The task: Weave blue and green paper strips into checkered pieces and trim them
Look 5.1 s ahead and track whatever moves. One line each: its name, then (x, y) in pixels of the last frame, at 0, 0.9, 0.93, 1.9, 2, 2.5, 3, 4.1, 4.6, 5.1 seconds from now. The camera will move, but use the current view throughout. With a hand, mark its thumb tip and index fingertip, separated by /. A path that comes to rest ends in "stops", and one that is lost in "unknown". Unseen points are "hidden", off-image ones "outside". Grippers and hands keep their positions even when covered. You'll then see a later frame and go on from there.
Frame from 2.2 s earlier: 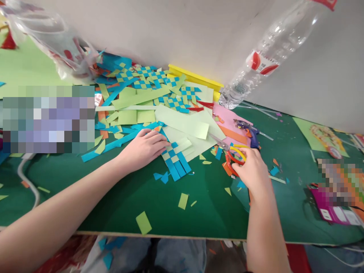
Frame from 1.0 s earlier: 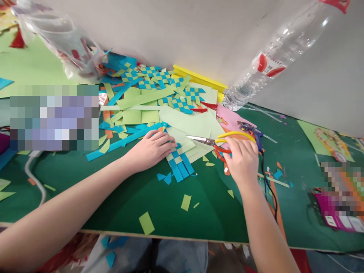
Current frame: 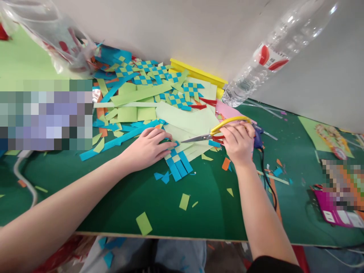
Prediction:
scissors with red and yellow handles: (214, 136) (215, 138) (215, 138) (217, 151) (214, 152) (213, 154) (219, 151) (216, 152) stops
right hand: (226, 133)/(217, 130) (227, 134)/(217, 132) (226, 134)/(217, 132) (229, 153)/(223, 145) (227, 155)/(221, 147) (227, 157)/(219, 148) (230, 157)/(225, 147) (229, 157)/(222, 148) stops

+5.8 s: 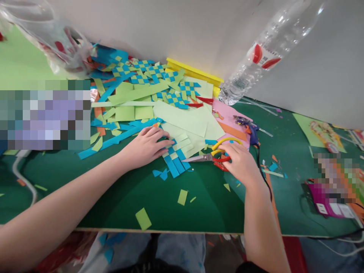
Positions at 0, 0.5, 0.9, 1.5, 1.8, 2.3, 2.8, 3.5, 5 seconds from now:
scissors with red and yellow handles: (214, 157) (205, 155) (205, 157) (210, 150) (214, 150) (208, 149) (213, 152) (222, 143) (224, 146)
blue and green woven paper piece: (175, 154) (175, 154) (175, 154) (175, 154) (175, 154) (175, 154) (175, 154) (175, 154) (172, 138)
left hand: (168, 150)/(172, 144) (168, 150)/(173, 144) (167, 150)/(173, 143) (168, 150)/(173, 144) (168, 150)/(173, 143) (168, 150)/(173, 144) (168, 150)/(173, 144) (166, 152)/(164, 142) (160, 137)/(157, 134)
right hand: (228, 159)/(217, 150) (221, 157)/(210, 149) (220, 157)/(209, 150) (224, 154)/(216, 144) (226, 154)/(219, 144) (219, 155)/(214, 144) (226, 157)/(217, 147) (223, 152)/(228, 144) (215, 146)/(219, 134)

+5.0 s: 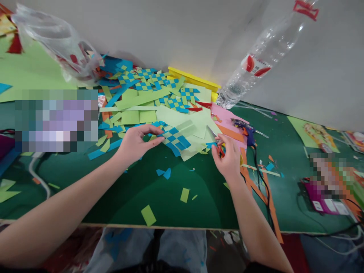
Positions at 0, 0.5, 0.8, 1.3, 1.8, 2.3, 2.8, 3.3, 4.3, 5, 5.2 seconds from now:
blue and green woven paper piece: (175, 140) (171, 131) (167, 125) (161, 122) (159, 119) (165, 123) (165, 124) (162, 122) (176, 143) (179, 150) (179, 150)
left hand: (164, 139)/(161, 136) (159, 133)/(155, 129) (154, 126)/(149, 123) (149, 123)/(144, 119) (146, 120)/(141, 117) (152, 124)/(147, 121) (151, 124)/(147, 122) (150, 124)/(146, 121) (165, 141)/(162, 136) (169, 147)/(167, 143) (169, 146)/(167, 142)
right hand: (214, 146)/(217, 136) (189, 147)/(191, 134) (200, 140)/(197, 142) (239, 130)/(228, 136) (238, 129)/(231, 131) (195, 147)/(204, 126) (209, 140)/(205, 145) (199, 144)/(199, 140) (206, 139)/(203, 141) (198, 144)/(201, 138) (201, 142)/(199, 140)

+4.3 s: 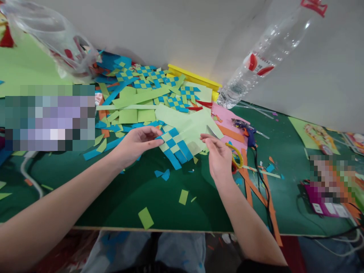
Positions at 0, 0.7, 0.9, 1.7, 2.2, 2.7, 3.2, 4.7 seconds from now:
blue and green woven paper piece: (175, 144) (179, 151) (179, 151) (175, 146) (174, 145) (168, 132) (163, 121) (177, 151)
left hand: (163, 141)/(161, 137) (168, 148)/(166, 143) (168, 147)/(166, 143) (166, 143)/(163, 140) (165, 143)/(163, 139) (156, 131)/(152, 126) (149, 124)/(146, 120) (169, 167)/(172, 159)
right hand: (207, 140)/(203, 142) (198, 145)/(201, 138) (201, 143)/(199, 141) (217, 137)/(216, 138) (193, 149)/(198, 140) unknown

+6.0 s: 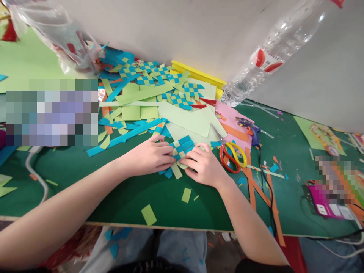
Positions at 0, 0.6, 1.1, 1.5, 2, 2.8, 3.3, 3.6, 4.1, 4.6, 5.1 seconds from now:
left hand: (172, 163)/(174, 165) (172, 162)/(170, 163) (172, 163)/(172, 163) (172, 158)/(168, 159) (171, 155)/(173, 152) (171, 157)/(174, 159) (169, 157)/(172, 162) (169, 157)/(172, 163) (169, 156)/(171, 161) (170, 155)/(171, 158) (169, 151)/(174, 155)
right hand: (186, 164)/(180, 163) (184, 161)/(182, 160) (183, 157)/(180, 159) (183, 158)/(180, 158) (186, 164)/(182, 163) (183, 160)/(181, 157) (183, 157)/(179, 145) (182, 156)/(180, 149) (180, 156)/(180, 153) (179, 156)/(181, 155) (182, 155)/(181, 157)

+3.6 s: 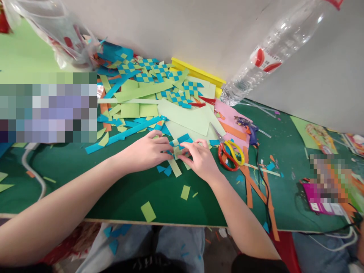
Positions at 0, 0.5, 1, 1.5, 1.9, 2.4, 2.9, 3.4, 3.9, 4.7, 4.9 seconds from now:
scissors with red and yellow handles: (225, 146) (225, 146) (225, 146) (225, 146) (225, 146) (225, 146) (226, 148) (237, 140) (212, 158) (208, 158) (208, 158)
left hand: (168, 154)/(171, 160) (169, 154)/(170, 159) (169, 153)/(171, 156) (168, 149)/(173, 153) (167, 149)/(172, 152) (167, 150)/(171, 152) (167, 149)/(172, 152) stops
right hand: (181, 154)/(179, 147) (179, 154)/(179, 151) (179, 154)/(180, 153) (181, 153)/(180, 155) (184, 158)/(180, 159) (221, 143)/(220, 139) (225, 152)/(229, 147) (241, 144)/(242, 141) (214, 151)/(218, 156) (209, 152)/(213, 155) (209, 152)/(213, 155)

